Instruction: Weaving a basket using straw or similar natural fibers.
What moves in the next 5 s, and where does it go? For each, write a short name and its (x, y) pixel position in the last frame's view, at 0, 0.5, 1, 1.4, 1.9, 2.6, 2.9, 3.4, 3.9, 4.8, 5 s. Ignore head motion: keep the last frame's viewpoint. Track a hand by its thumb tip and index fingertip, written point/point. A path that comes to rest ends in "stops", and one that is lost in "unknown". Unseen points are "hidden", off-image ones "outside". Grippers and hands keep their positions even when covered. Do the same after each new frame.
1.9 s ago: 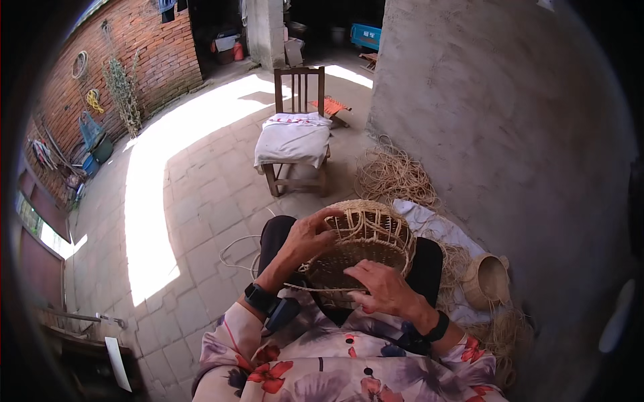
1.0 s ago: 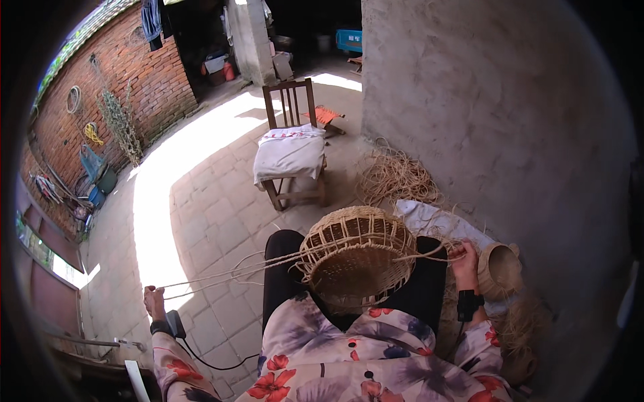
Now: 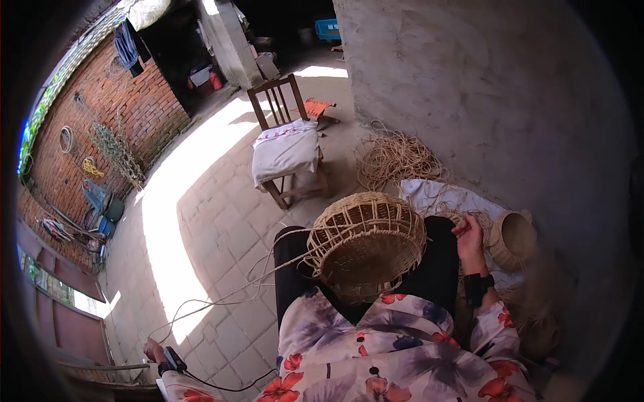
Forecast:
twisted straw weaving cord: (241, 289) (256, 267) (246, 295) (249, 272) (259, 263) (265, 258) (256, 262) (249, 264) (252, 261) (279, 220) (256, 260)
left hand: (147, 336)/(152, 343) (310, 247)/(304, 242) (199, 259)/(190, 255) (316, 241)/(313, 225) (318, 257)/(321, 246) (308, 255)/(310, 250) (307, 255)/(310, 252) (311, 267)/(306, 260) (317, 252)/(312, 251) (349, 216)/(353, 212) (347, 221)/(351, 204)
right hand: (468, 213)/(466, 219) (461, 211)/(462, 217) (460, 211)/(459, 215) (369, 240)/(370, 215) (374, 252)/(367, 232) (414, 241)/(414, 231) (403, 241)/(404, 232) (358, 241)/(347, 228) (376, 235)/(366, 216) (370, 257)/(361, 236) (370, 256)/(361, 241)

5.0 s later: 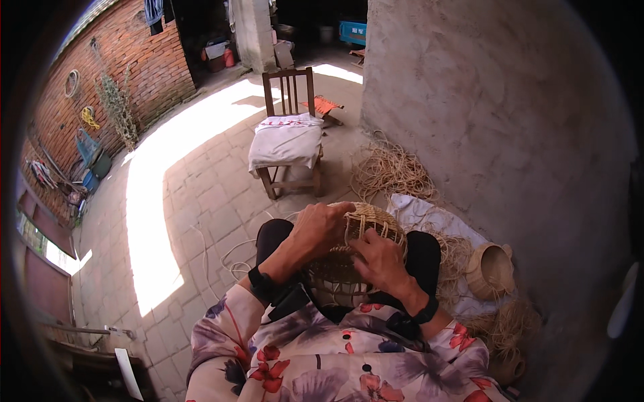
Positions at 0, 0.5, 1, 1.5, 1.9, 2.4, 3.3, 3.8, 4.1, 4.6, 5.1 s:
twisted straw weaving cord: (241, 244) (237, 249) (233, 247) (231, 247) (230, 247) (225, 250) (225, 250) (223, 253) (231, 249) (234, 248) (241, 247)
left hand: (341, 223)/(348, 206) (353, 233)/(367, 204) (292, 228)/(299, 221) (323, 198)/(326, 187) (318, 226)/(327, 202) (344, 232)/(357, 203) (312, 226)/(314, 222) (324, 237)/(326, 234) (346, 230)/(348, 222) (329, 236)/(332, 225) (337, 231)/(351, 223)
right hand: (357, 260)/(352, 244) (358, 256)/(351, 245) (354, 256)/(344, 240) (345, 254)/(334, 238) (342, 252)/(336, 241) (356, 256)/(352, 244) (349, 256)/(351, 245) (357, 256)/(354, 245) (373, 258)/(370, 248) (383, 249)/(378, 238) (408, 222)/(398, 218)

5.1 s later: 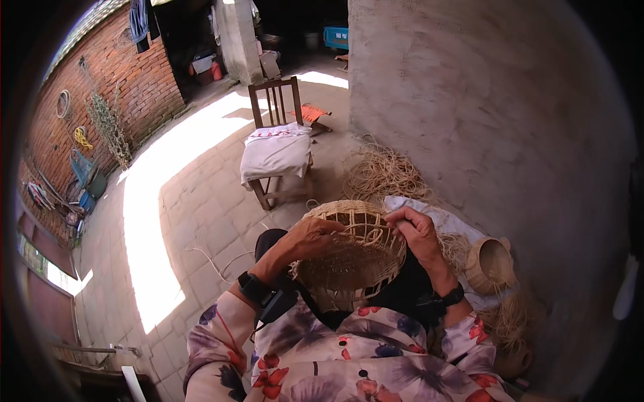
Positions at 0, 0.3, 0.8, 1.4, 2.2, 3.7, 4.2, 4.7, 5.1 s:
unfinished woven straw basket: (349, 252) (350, 253) (346, 253) (338, 253) (343, 249) (360, 247) (344, 241) (347, 238) (348, 237)
twisted straw weaving cord: (235, 258) (237, 257) (232, 257) (226, 257) (227, 257) (260, 281) (256, 250) (264, 248) (265, 244)
left hand: (329, 237)/(342, 228) (328, 243)/(343, 237) (323, 239)/(334, 231) (287, 231)/(290, 228) (299, 224)/(300, 202) (183, 308)/(179, 306) (324, 242)/(324, 238) (333, 242)/(333, 238) (335, 247)/(334, 238)
right hand: (398, 223)/(388, 220) (379, 210)/(364, 217) (368, 199)/(363, 203) (339, 258)/(326, 235) (325, 254)/(328, 237) (348, 265)/(340, 269) (351, 248)/(346, 240) (352, 250)/(345, 238) (355, 252)/(338, 246)

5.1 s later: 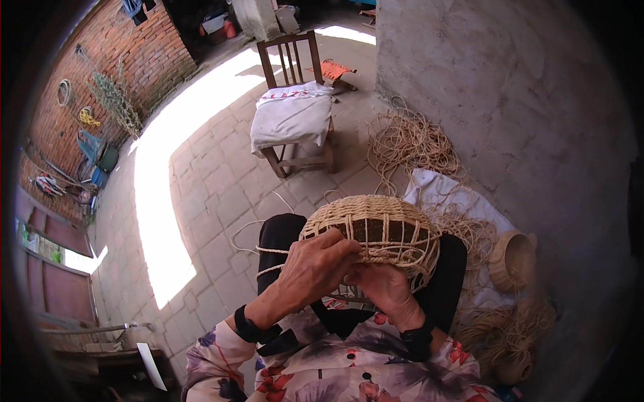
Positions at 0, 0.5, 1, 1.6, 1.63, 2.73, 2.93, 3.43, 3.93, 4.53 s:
unfinished woven straw basket: (371, 246) (373, 247) (361, 254) (353, 256) (352, 256) (350, 256) (349, 256) (350, 256) (351, 256) (362, 255)
twisted straw weaving cord: (270, 251) (277, 250) (257, 253) (264, 249) (260, 255) (251, 272) (250, 278) (244, 286) (293, 264) (259, 244)
left hand: (354, 261)/(354, 252) (365, 267)/(367, 257) (304, 257)/(304, 246) (219, 253)/(220, 254) (205, 259)/(206, 260) (316, 263)/(319, 254) (312, 271)/(317, 262) (306, 265)/(307, 262) (280, 262)/(279, 263) (301, 238)/(307, 219)
right hand: (378, 262)/(358, 251) (371, 276)/(360, 273) (380, 271)/(379, 262) (378, 251)/(380, 249) (377, 251)/(379, 248) (376, 258)/(376, 250) (377, 258)/(376, 250) (364, 264)/(352, 250) (337, 273)/(324, 255) (332, 268)/(330, 259)

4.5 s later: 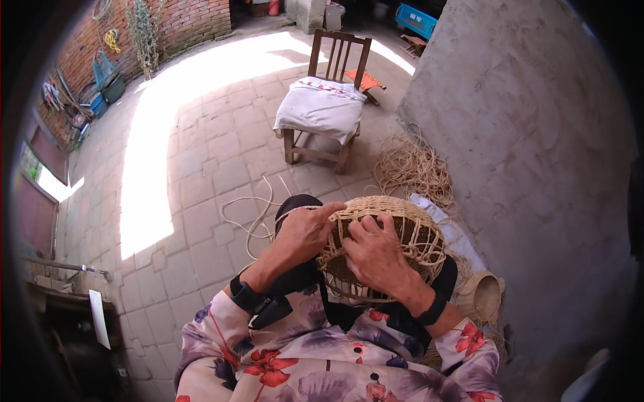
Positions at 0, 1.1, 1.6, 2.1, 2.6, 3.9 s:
twisted straw weaving cord: (282, 216) (305, 203) (346, 197) (346, 198) (374, 203) (316, 205)
left hand: (328, 221)/(337, 204) (353, 236)/(354, 216) (387, 251)/(394, 241) (338, 233)/(343, 228) (352, 209)/(354, 204) (359, 238)/(378, 205)
right hand: (351, 256)/(351, 248) (383, 250)/(379, 230) (407, 271)/(405, 255) (403, 267)/(394, 252) (390, 266)/(372, 248) (391, 264)/(380, 243)

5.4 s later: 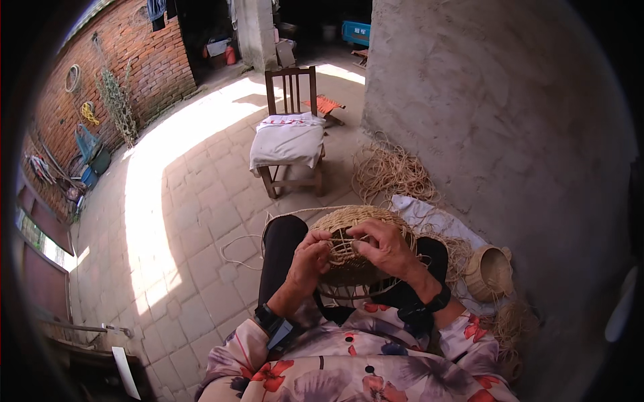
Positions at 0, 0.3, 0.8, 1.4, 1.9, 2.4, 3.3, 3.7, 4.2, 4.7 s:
unfinished woven straw basket: (357, 251) (356, 245) (360, 243) (359, 243) (362, 241) (358, 244) (345, 241) (348, 244) (350, 243) (345, 236)
twisted straw weaving cord: (302, 211) (290, 211) (263, 273) (264, 270) (278, 252) (267, 280) (266, 272) (260, 278) (314, 273) (306, 277)
left hand: (324, 244)/(327, 235) (332, 230)/(336, 222) (158, 295)/(158, 303) (328, 248)/(327, 241) (233, 269)/(230, 269) (207, 267)/(213, 266) (342, 233)/(344, 228) (323, 236)/(324, 224) (316, 238)/(317, 232) (295, 228)/(294, 220)
right hand: (360, 242)/(356, 233) (364, 237)/(363, 231) (373, 231)/(372, 226) (386, 222)/(383, 218) (420, 217)/(416, 217) (364, 220)/(365, 215) (357, 250)/(357, 245) (362, 255)/(362, 252) (362, 254)/(362, 250) (377, 243)/(378, 240)

